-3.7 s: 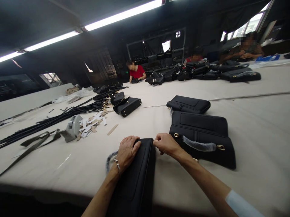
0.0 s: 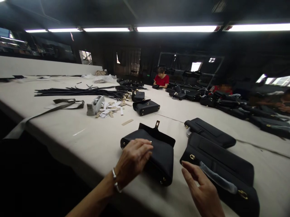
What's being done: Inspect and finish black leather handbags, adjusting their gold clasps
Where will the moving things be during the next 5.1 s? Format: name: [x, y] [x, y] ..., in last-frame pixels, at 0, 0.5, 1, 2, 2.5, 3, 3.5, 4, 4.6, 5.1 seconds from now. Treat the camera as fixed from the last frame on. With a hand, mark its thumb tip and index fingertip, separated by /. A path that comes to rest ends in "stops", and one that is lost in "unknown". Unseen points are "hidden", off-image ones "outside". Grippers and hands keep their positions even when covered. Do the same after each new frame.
black leather handbag with gold clasp: [152, 152] [151, 162] [146, 167] [148, 177] [149, 177] [148, 176] [148, 175] [149, 179] stops
left hand: [151, 154]/[154, 150] [148, 157]/[147, 157] [154, 142]/[156, 138] [146, 165]/[157, 163] [147, 167]/[157, 162] [145, 165]/[155, 159] [146, 164]/[156, 159] [153, 164]/[158, 165] stops
right hand: [182, 170]/[181, 163] [161, 187]/[157, 173] [164, 196]/[162, 180] [155, 196]/[151, 178] [157, 172]/[153, 173] [159, 176]/[151, 169] [156, 172]/[151, 174] [157, 161]/[156, 166] [156, 165]/[154, 159] [157, 162]/[155, 167]

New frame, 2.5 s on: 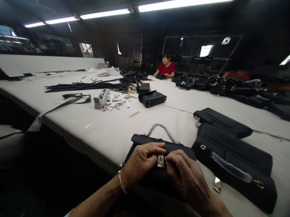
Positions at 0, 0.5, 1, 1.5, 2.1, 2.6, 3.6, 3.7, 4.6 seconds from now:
black leather handbag with gold clasp: [159, 165] [159, 164] [159, 164] [160, 167] [162, 168] [161, 168] [162, 172] [161, 175] [155, 207]
left hand: [158, 156]/[168, 152] [156, 155]/[166, 150] [157, 154]/[167, 150] [165, 154]/[170, 155] [166, 153]/[171, 155] [167, 154]/[171, 156] [166, 183]/[173, 170] [166, 185]/[173, 173] [147, 174]/[149, 183]
right hand: [169, 162]/[165, 162] [171, 166]/[164, 160] [168, 162]/[164, 164] [168, 151]/[168, 156] [167, 155]/[165, 149] [168, 152]/[167, 157] [169, 161]/[169, 168] [168, 163]/[167, 170] outside/[153, 182]

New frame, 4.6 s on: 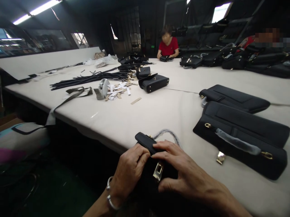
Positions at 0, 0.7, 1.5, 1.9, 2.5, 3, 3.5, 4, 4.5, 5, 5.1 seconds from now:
black leather handbag with gold clasp: [156, 178] [155, 177] [155, 178] [156, 178] [158, 179] [157, 179] [158, 179] [157, 180] [160, 180] [166, 174] [166, 176]
left hand: [148, 152]/[150, 159] [127, 152]/[128, 147] [159, 178]/[165, 176] [155, 177]/[164, 180] [152, 180]/[155, 185] [157, 174]/[157, 168] [158, 173]/[162, 174] [157, 172]/[159, 176] [164, 182]/[170, 171] [179, 180]/[180, 167] [181, 182]/[183, 168]
right hand: [161, 185]/[153, 159] [162, 177]/[152, 161] [164, 169]/[153, 161] [167, 167]/[153, 160] [165, 162]/[156, 154] [166, 163]/[155, 155] [166, 165]/[154, 157] [167, 164]/[154, 159] [175, 168]/[160, 155] unknown

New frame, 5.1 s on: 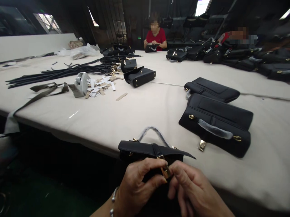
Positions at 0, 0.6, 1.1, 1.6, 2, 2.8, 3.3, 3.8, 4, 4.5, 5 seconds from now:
black leather handbag with gold clasp: [152, 175] [145, 172] [148, 170] stops
left hand: [166, 179]/[167, 165] [156, 158]/[163, 153] [160, 155]/[166, 150] [160, 154]/[165, 149] [160, 154]/[165, 148] [161, 153]/[165, 148] stops
right hand: [170, 166]/[169, 186] [158, 159]/[156, 168] [165, 154]/[163, 161] [162, 156]/[161, 158] [160, 154]/[160, 163] [161, 151]/[160, 161] [161, 152]/[160, 160] [161, 153]/[160, 161] [161, 152]/[159, 160] [163, 154]/[161, 161] [165, 156]/[161, 159]

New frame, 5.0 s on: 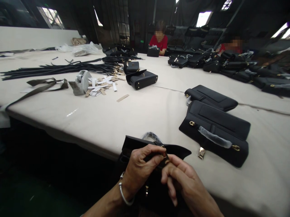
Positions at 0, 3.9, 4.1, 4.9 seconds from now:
black leather handbag with gold clasp: [151, 175] [122, 77] stops
black leather handbag with gold clasp: [216, 130] [210, 130] [226, 136] [243, 93]
left hand: [163, 157]/[166, 152] [199, 106]/[193, 103] [207, 117]/[196, 111] [207, 100]/[204, 93]

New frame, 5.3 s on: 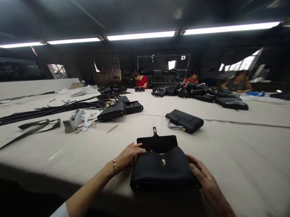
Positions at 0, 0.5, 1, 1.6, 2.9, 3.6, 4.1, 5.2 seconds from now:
left hand: [137, 155]/[146, 153] [161, 158]/[162, 156] [157, 159]/[161, 159] [157, 158]/[160, 159] [157, 160]/[161, 160] [157, 162]/[161, 162] stops
right hand: [193, 163]/[188, 156] [185, 168]/[184, 161] [164, 161]/[165, 166] [166, 162]/[164, 166] [165, 162]/[166, 165] [163, 161]/[166, 166] [167, 163]/[167, 168] [164, 159]/[164, 163]

